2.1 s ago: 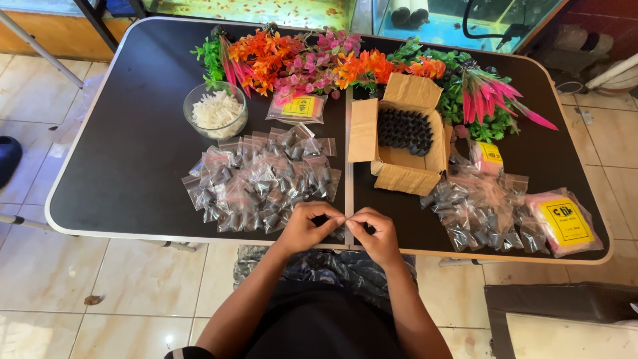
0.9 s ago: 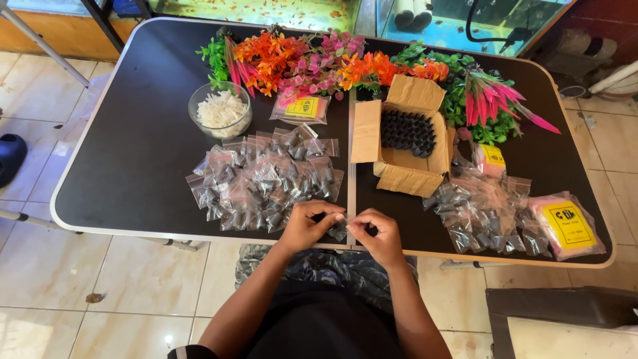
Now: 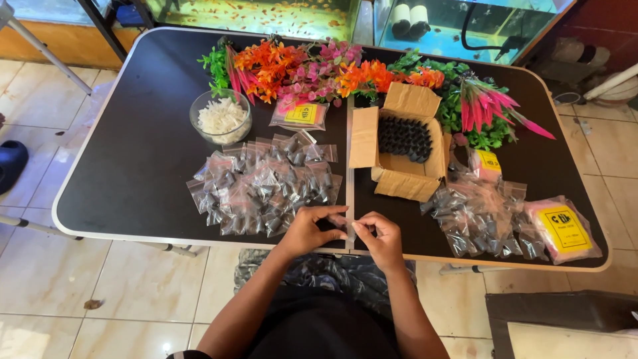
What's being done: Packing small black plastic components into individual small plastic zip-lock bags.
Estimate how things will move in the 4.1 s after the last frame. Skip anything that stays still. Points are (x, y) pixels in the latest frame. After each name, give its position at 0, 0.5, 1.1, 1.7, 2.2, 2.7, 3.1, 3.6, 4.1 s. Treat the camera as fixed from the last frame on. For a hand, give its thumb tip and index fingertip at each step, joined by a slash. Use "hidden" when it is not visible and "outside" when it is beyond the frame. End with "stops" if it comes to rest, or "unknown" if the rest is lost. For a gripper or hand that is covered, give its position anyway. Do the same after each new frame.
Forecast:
left hand: (347, 239)/(348, 208) (347, 238)/(348, 206) (350, 231)/(350, 225) (347, 223)/(349, 223) (346, 223)/(348, 222) (347, 225)/(348, 222) (347, 226)/(349, 225) stops

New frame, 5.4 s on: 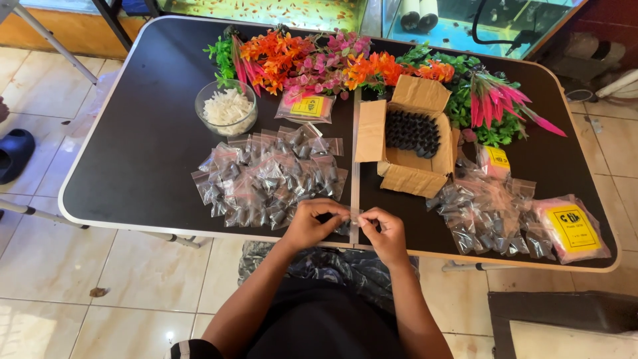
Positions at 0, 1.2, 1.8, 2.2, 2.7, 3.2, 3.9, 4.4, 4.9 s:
small clear zip-lock bag: hidden hidden hidden hidden hidden hidden hidden (310, 128) (360, 208)
left hand: (348, 218)/(351, 215) (292, 149)/(289, 146) (309, 136)/(306, 133) (316, 140)/(310, 124) (324, 143)/(311, 117) (332, 142)/(311, 118) (306, 122)/(309, 122) (308, 127)/(308, 129) (352, 209)/(351, 208)
right hand: (358, 220)/(356, 221) (359, 220)/(357, 221) (360, 220)/(358, 220) (360, 219)/(358, 220) (361, 219)/(358, 220) (360, 219)/(358, 220) (361, 219)/(358, 220) (360, 219)/(358, 218) (364, 214)/(362, 201)

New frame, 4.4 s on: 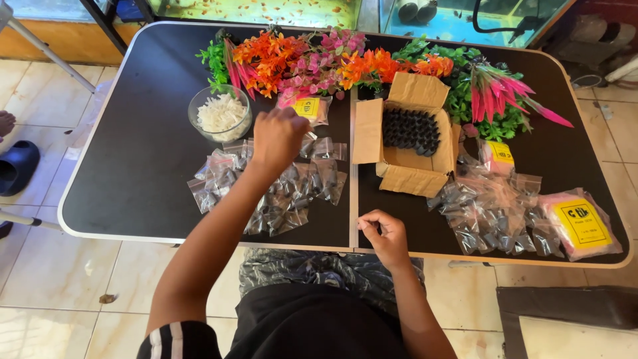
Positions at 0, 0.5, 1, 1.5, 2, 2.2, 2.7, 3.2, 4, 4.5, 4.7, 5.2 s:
small clear zip-lock bag: (305, 131) (358, 212) (353, 213) (351, 216) (346, 210) (355, 216) (356, 214) (349, 212) stops
left hand: (303, 130)/(303, 133) (350, 214)/(348, 212) (359, 224)/(353, 214) (361, 235)/(351, 231) (360, 234)/(350, 230) (358, 235)/(350, 229) (361, 236)/(352, 230) (352, 229)/(352, 230) (354, 227)/(351, 226) (360, 238)/(353, 222) (355, 232)/(354, 222) (358, 240)/(357, 228)
right hand: (359, 223)/(357, 222) (363, 218)/(361, 205) (357, 218)/(358, 221) (361, 213)/(361, 221) (356, 217)/(354, 218) (353, 220)/(354, 223) (345, 232)/(354, 232) (345, 234)/(352, 233) (348, 230)/(353, 231) (351, 226)/(353, 228) (351, 224)/(352, 231) (350, 226)/(355, 235)

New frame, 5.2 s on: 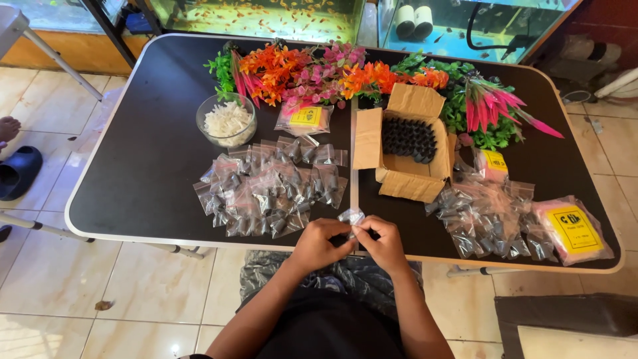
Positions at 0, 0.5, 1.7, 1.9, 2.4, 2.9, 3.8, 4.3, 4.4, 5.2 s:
small clear zip-lock bag: (352, 218) (351, 219) (351, 217) (350, 218) (344, 212) (342, 215) (349, 220) (356, 231) stops
left hand: (359, 241)/(358, 230) (355, 237)/(356, 233) (351, 228)/(354, 229) (350, 231)/(352, 230) (349, 234)/(349, 233) (350, 232)/(349, 233) (346, 227)/(344, 231) (357, 245)/(361, 217) (360, 249)/(360, 221) (359, 244)/(356, 220)
right hand: (352, 229)/(356, 237) (347, 228)/(359, 240) (350, 225)/(357, 237) (350, 228)/(358, 237) (351, 230)/(354, 234) (354, 233)/(358, 238) (362, 228)/(361, 234) (359, 234)/(364, 239) (358, 235)/(363, 240) (360, 245)/(341, 229)

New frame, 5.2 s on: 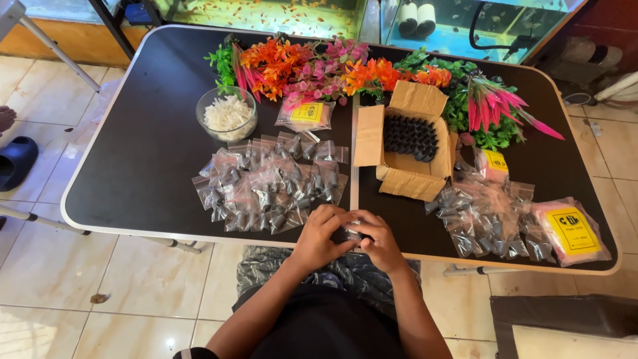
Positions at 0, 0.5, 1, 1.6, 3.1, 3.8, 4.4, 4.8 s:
small black plastic component: hidden hidden hidden hidden hidden (420, 157) (364, 217) (346, 230)
right hand: (360, 243)/(340, 226) (352, 259)/(340, 237) (356, 259)/(338, 241) (397, 235)/(348, 229) (410, 196)/(397, 201) (428, 153)/(430, 154) (374, 216)/(376, 216) (356, 225)/(356, 224)

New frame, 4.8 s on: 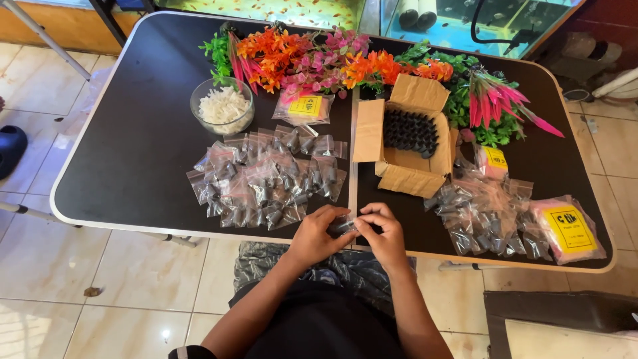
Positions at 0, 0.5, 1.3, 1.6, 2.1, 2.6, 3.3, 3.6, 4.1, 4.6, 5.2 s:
small black plastic component: (345, 226) (340, 227) (337, 222) (336, 221) (334, 222) (333, 224) (334, 224) (332, 222) hidden hidden hidden
left hand: (356, 234)/(350, 214) (354, 233)/(348, 216) (352, 234)/(346, 202) (351, 233)/(347, 203) (349, 232)/(353, 206) (343, 232)/(351, 207) (347, 231)/(353, 210) (353, 225)/(353, 218) (352, 220)/(355, 220) (351, 217)/(353, 217) (354, 223)/(355, 221)

